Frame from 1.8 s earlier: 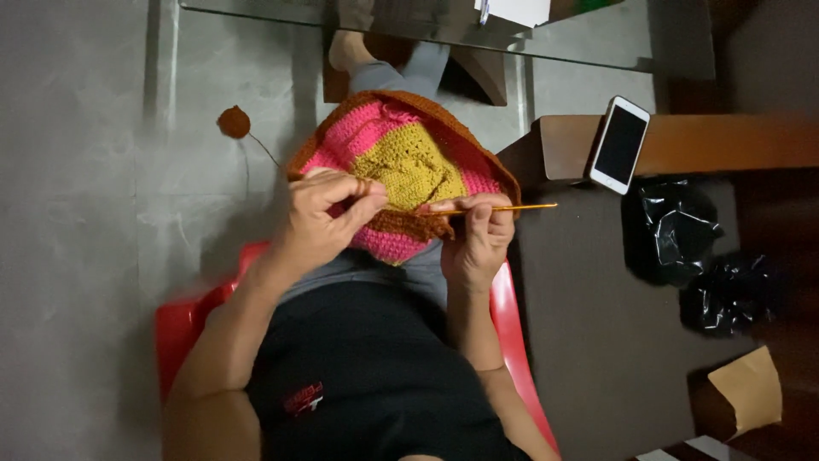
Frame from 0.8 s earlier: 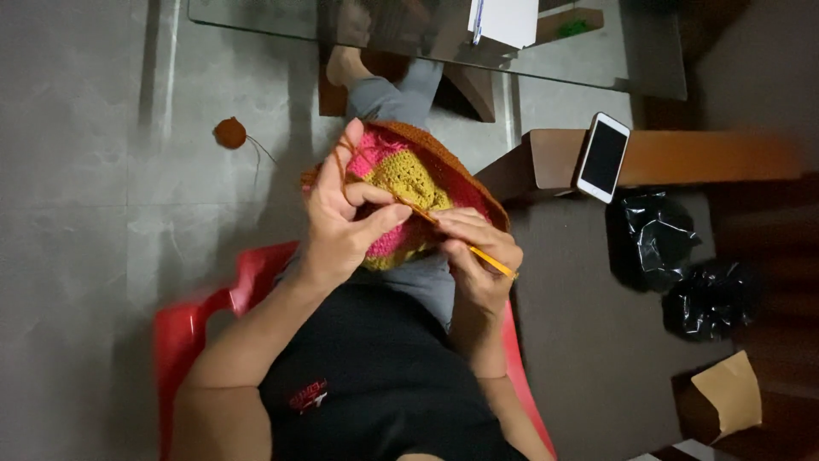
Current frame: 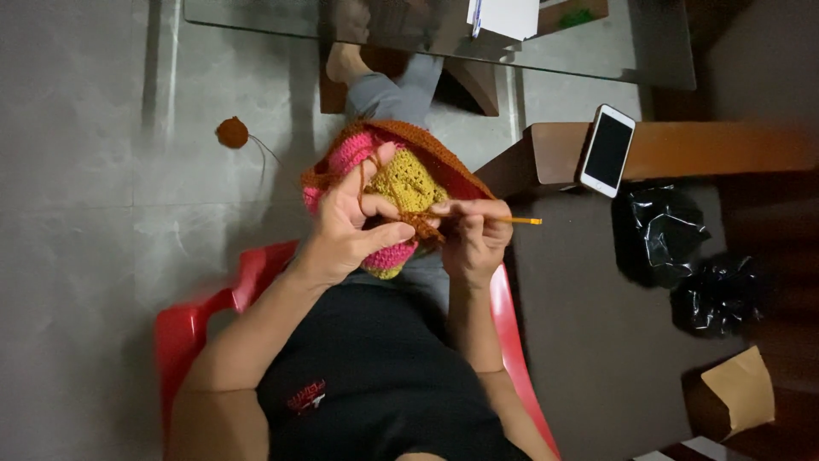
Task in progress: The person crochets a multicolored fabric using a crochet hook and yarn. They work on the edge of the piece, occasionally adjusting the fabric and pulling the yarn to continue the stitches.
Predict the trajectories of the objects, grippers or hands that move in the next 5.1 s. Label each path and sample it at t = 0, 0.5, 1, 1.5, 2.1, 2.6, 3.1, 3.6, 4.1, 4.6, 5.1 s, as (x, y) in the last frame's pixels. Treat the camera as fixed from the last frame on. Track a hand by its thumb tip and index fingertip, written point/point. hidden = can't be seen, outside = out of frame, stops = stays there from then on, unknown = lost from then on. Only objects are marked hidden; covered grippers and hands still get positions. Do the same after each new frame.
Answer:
gold crochet hook: (476, 218) (464, 214) (483, 219) (479, 212) (442, 222) (464, 216) (476, 231) (456, 266) (485, 221) (480, 209) (483, 229)
left hand: (415, 238)/(392, 154) (425, 234)/(384, 139) (413, 250)/(399, 159) (422, 255)/(415, 172) (406, 234)/(395, 153) (409, 242)/(401, 171) (403, 236)/(404, 182) (422, 235)/(416, 180) (411, 234)/(410, 204) (362, 190)/(359, 199) (432, 228)/(372, 126)
right hand: (474, 216)/(463, 209) (473, 214)/(456, 206) (497, 222)/(474, 218) (493, 211)/(476, 209) (440, 220)/(431, 216) (478, 212)/(458, 207) (482, 231)/(464, 227) (430, 257)/(422, 236) (493, 226)/(466, 221) (487, 205)/(466, 208) (475, 227)/(465, 219)

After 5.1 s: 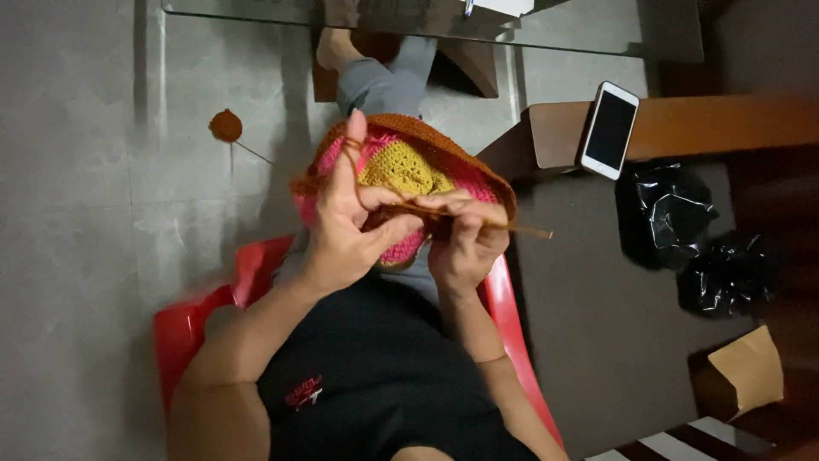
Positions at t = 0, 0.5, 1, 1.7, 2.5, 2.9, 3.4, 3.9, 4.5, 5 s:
pink, yellow and brown crochet piece: (404, 177) (392, 177) (381, 187) (380, 200) (364, 200) (365, 200) (372, 206) (382, 120) (387, 197) (387, 187)
gold crochet hook: (476, 222) (442, 225) (454, 245) (395, 278) (449, 269) (426, 251) (378, 224) (319, 28) (423, 191) (457, 190)
left hand: (423, 221)/(355, 118) (399, 214)/(335, 133) (374, 235)/(343, 146) (370, 267)/(347, 189) (347, 268)/(364, 212) (372, 265)/(371, 195) (337, 205)/(336, 223) (266, 78)/(276, 113) (388, 202)/(389, 218) (397, 217)/(385, 156)
right hand: (468, 219)/(457, 212) (411, 212)/(405, 199) (443, 247)/(429, 234) (378, 262)/(373, 254) (454, 276)/(435, 268) (414, 250)/(407, 242) (357, 243)/(366, 204) (517, 25)/(515, 37) (444, 197)/(425, 165) (438, 188)/(428, 181)

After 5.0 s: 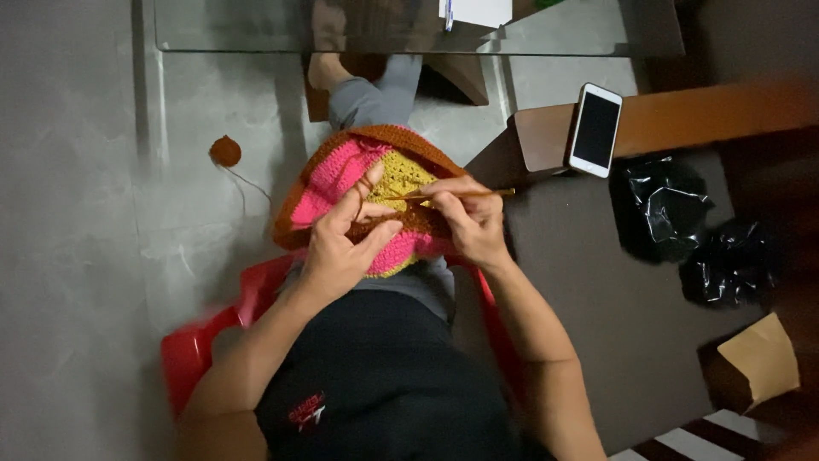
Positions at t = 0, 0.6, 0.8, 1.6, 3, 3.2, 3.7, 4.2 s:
pink, yellow and brown crochet piece: (381, 196) (388, 194) (387, 194) (400, 188) (385, 191) (390, 191) (395, 199) (397, 193)
gold crochet hook: (450, 195) (461, 217) (453, 212) (436, 294) (479, 228) (466, 239) (473, 212) (461, 245)
left hand: (393, 224)/(377, 167) (407, 244)/(394, 186) (401, 250)/(393, 201) (406, 239)/(399, 199) (423, 243)/(409, 214) (424, 243)/(412, 213) (369, 230)/(386, 210) (438, 240)/(421, 221)
right hand: (431, 194)/(422, 187) (455, 214)/(433, 212) (461, 204)/(438, 214) (415, 264)/(419, 258) (475, 224)/(454, 223) (458, 236)/(439, 230) (474, 204)/(455, 214) (434, 240)/(427, 231)

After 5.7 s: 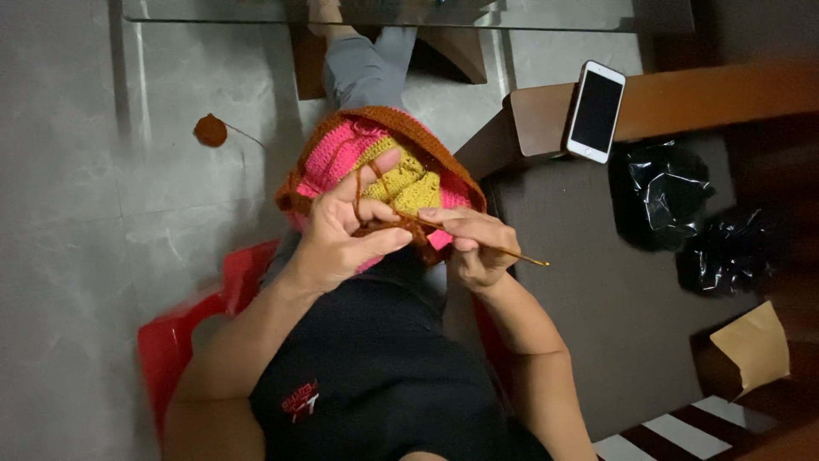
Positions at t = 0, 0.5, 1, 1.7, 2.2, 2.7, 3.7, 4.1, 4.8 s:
gold crochet hook: (476, 242) (476, 216) (457, 232) (475, 207) (480, 208) (464, 264) (471, 222) (491, 208) (457, 244)
left hand: (410, 241)/(390, 159) (416, 230)/(408, 177) (421, 225)/(422, 199) (407, 230)/(401, 173) (397, 237)/(399, 185) (402, 229)/(400, 187) (423, 228)/(413, 202) (376, 189)/(376, 156) (426, 234)/(413, 182)
right hand: (465, 249)/(442, 228) (478, 219)/(459, 217) (439, 222)/(431, 203) (474, 203)/(451, 199) (491, 206)/(468, 210) (436, 257)/(430, 248) (467, 227)/(445, 216) (500, 209)/(471, 209) (426, 235)/(428, 217)

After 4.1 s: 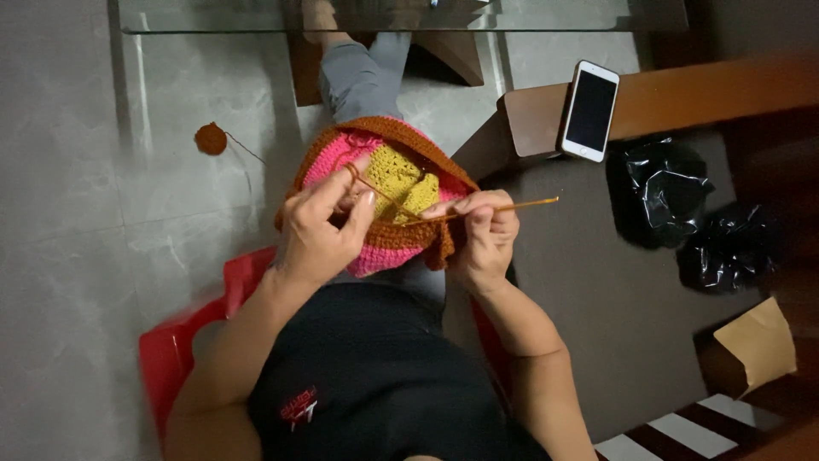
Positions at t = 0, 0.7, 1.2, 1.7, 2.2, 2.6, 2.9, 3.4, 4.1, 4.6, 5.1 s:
gold crochet hook: (484, 210) (450, 247) (486, 239) (457, 257) (481, 237) (482, 218) (439, 230) (461, 213) (475, 197) (460, 263) (477, 217)
left hand: (369, 194)/(368, 161) (419, 237)/(405, 186) (396, 235)/(382, 159) (415, 239)/(400, 168) (405, 247)/(405, 172) (405, 232)/(406, 183) (408, 213)/(396, 172) (401, 219)/(384, 160) (398, 229)/(394, 176) (418, 234)/(415, 182) (420, 231)/(408, 187)
right hand: (492, 211)/(465, 212) (419, 239)/(421, 220) (492, 243)/(461, 236) (417, 245)/(418, 228) (475, 243)/(452, 231) (486, 222)/(463, 217) (413, 223)/(410, 204) (442, 203)/(434, 187) (489, 189)/(462, 198) (425, 252)/(423, 236) (476, 217)/(453, 210)

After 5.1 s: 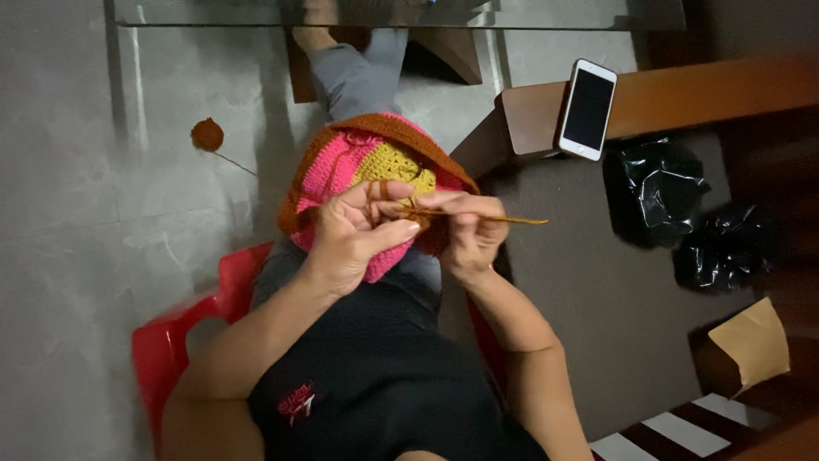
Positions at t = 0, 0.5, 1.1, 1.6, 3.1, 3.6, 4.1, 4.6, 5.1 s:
pink, yellow and brown crochet piece: (379, 182) (389, 189) (374, 183) (378, 181) (369, 195) (375, 207) (378, 216) (364, 211) (356, 213)
gold crochet hook: (476, 216) (476, 205) (460, 242) (486, 217) (441, 248) (489, 245) (494, 237) (441, 251) (413, 248)
left hand: (419, 230)/(407, 186) (359, 222)/(359, 218) (411, 229)/(352, 117) (397, 223)/(375, 143) (412, 233)/(372, 137) (393, 240)/(396, 153) (394, 237)/(350, 152) (368, 244)/(320, 169) (341, 260)/(296, 205)
right hand: (475, 216)/(452, 209) (479, 203)/(457, 208) (428, 242)/(419, 219) (496, 220)/(469, 218) (413, 254)/(417, 234) (498, 248)/(467, 236) (503, 240)/(472, 226) (427, 249)/(406, 235) (405, 247)/(385, 238)

